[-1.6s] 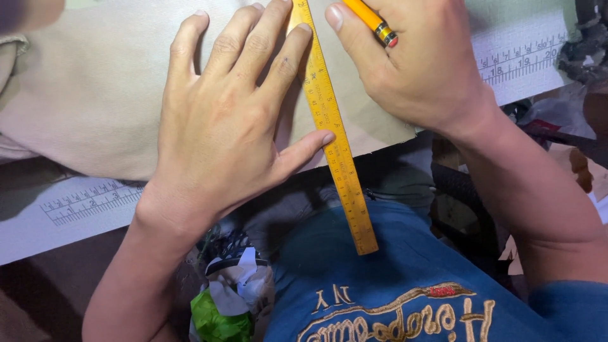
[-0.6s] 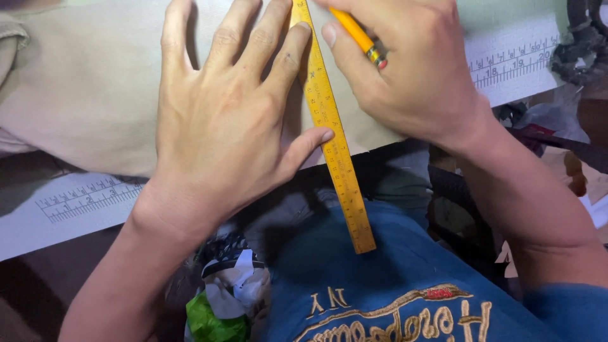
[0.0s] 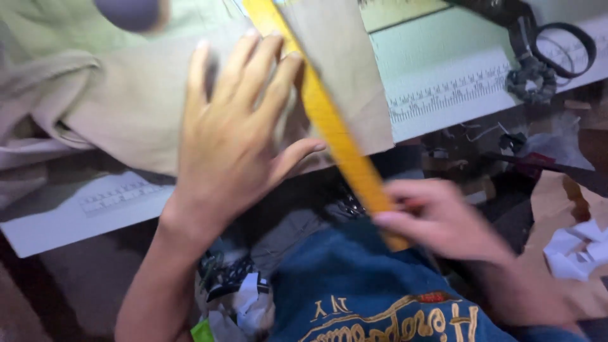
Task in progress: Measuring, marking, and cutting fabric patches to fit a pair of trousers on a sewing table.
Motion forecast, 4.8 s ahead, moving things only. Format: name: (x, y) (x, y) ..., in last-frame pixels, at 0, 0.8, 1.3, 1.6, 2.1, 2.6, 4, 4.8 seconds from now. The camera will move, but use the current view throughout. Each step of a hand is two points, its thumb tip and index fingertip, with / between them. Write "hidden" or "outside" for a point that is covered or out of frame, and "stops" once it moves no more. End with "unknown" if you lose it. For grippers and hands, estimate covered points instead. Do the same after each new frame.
yellow ruler: (325, 116) outside stops
large beige fabric piece: (166, 109) (163, 112) (168, 113) (162, 118) (118, 140) (84, 153) (131, 152) (468, 129)
left hand: (317, 141)/(284, 59) outside/(255, 2) (299, 40)/(301, 25) (341, 49)/(367, 2) (283, 79)/(309, 52) (241, 168)/(229, 160) (173, 105)/(161, 91) unknown

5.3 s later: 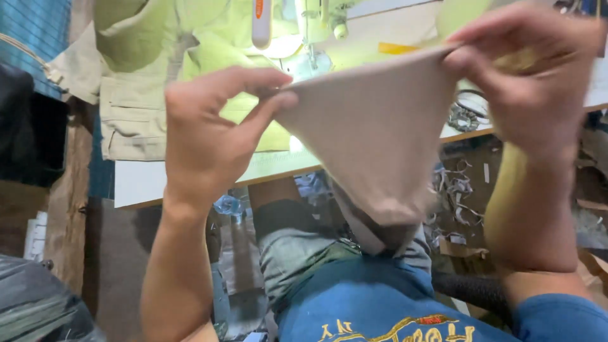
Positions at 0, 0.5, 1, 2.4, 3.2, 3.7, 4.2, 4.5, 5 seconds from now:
black tailor's scissors: (464, 106) (464, 106) (464, 106) (464, 106) (499, 109) (518, 125) (395, 168) (396, 167) (406, 215)
large beige fabric piece: (375, 152) (327, 136) (325, 148) (320, 101) (335, 126) (327, 112) (326, 116) (315, 105) (312, 114)
left hand: (294, 97)/(287, 75) (279, 112)/(272, 104) (350, 85)/(323, 91) (270, 123)/(265, 120) (306, 100)/(287, 86) (308, 78)/(292, 74) (285, 105)/(276, 99) (285, 68)/(281, 81) (302, 152)/(291, 145)
right hand: (442, 44)/(459, 35) (392, 79)/(405, 73) (354, 76)/(369, 68) (498, 92)/(501, 95) (499, 111)/(493, 106) (540, 178)/(530, 141) (451, 180)/(437, 167) (450, 180)/(438, 171) (412, 232)/(415, 241)

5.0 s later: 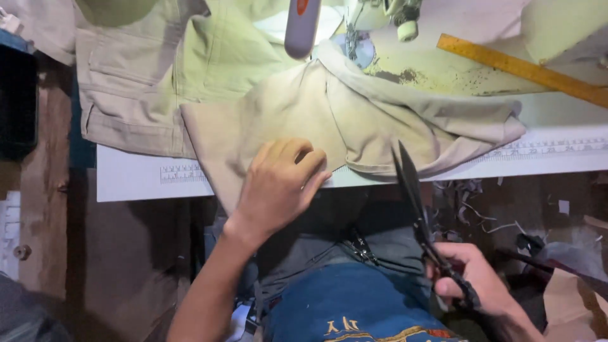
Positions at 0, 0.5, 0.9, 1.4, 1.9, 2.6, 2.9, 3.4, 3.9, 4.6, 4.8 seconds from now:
black tailor's scissors: (422, 233) (391, 238) (369, 213) (372, 209) (368, 191) (364, 182) (380, 179) (369, 208) (359, 204) (346, 199) (336, 192)
large beige fabric piece: (347, 123) (347, 118) (340, 116) (334, 114) (335, 116) (327, 116) (344, 108) (343, 121) (332, 121) stops
left hand: (327, 170)/(316, 161) (328, 162)/(318, 159) (321, 153)/(314, 158) (316, 156)/(313, 161) (316, 163)/(315, 165) (320, 104)/(280, 56) (324, 73)/(307, 67) (290, 155)/(303, 97) (285, 168)/(293, 104) (277, 152)/(277, 93) (280, 171)/(277, 101)
right hand: (438, 284)/(434, 281) (427, 301)/(424, 308) (379, 273)/(390, 275) (380, 271)/(400, 276) (376, 253)/(400, 257) (380, 247)/(395, 248) (388, 246)/(404, 240) (378, 270)/(398, 258) (368, 264)/(388, 253) (366, 260)/(384, 248) (359, 253)/(378, 241)

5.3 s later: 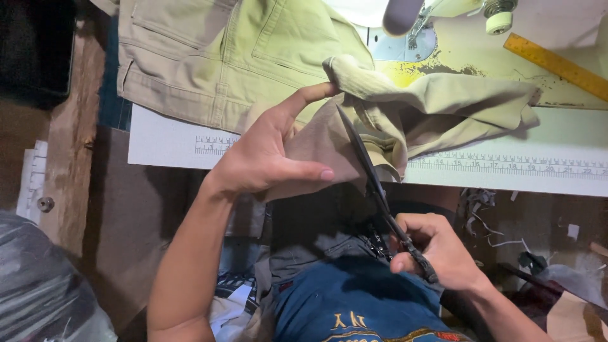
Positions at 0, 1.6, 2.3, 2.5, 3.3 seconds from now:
black tailor's scissors: (378, 195) outside outside stops
large beige fabric piece: (399, 119) (247, 265) hidden hidden hidden
small beige fabric patch: hidden hidden (253, 219) (281, 152) (411, 148)
left hand: (335, 176)/(342, 90) (229, 267)/(233, 240) (240, 171)/(242, 147) (283, 82)/(277, 49) (348, 180)/(331, 180)
right hand: (392, 266)/(408, 256) (574, 189)/(585, 165) (421, 112)/(406, 107) (446, 36)/(492, 81) (493, 96)/(494, 96)

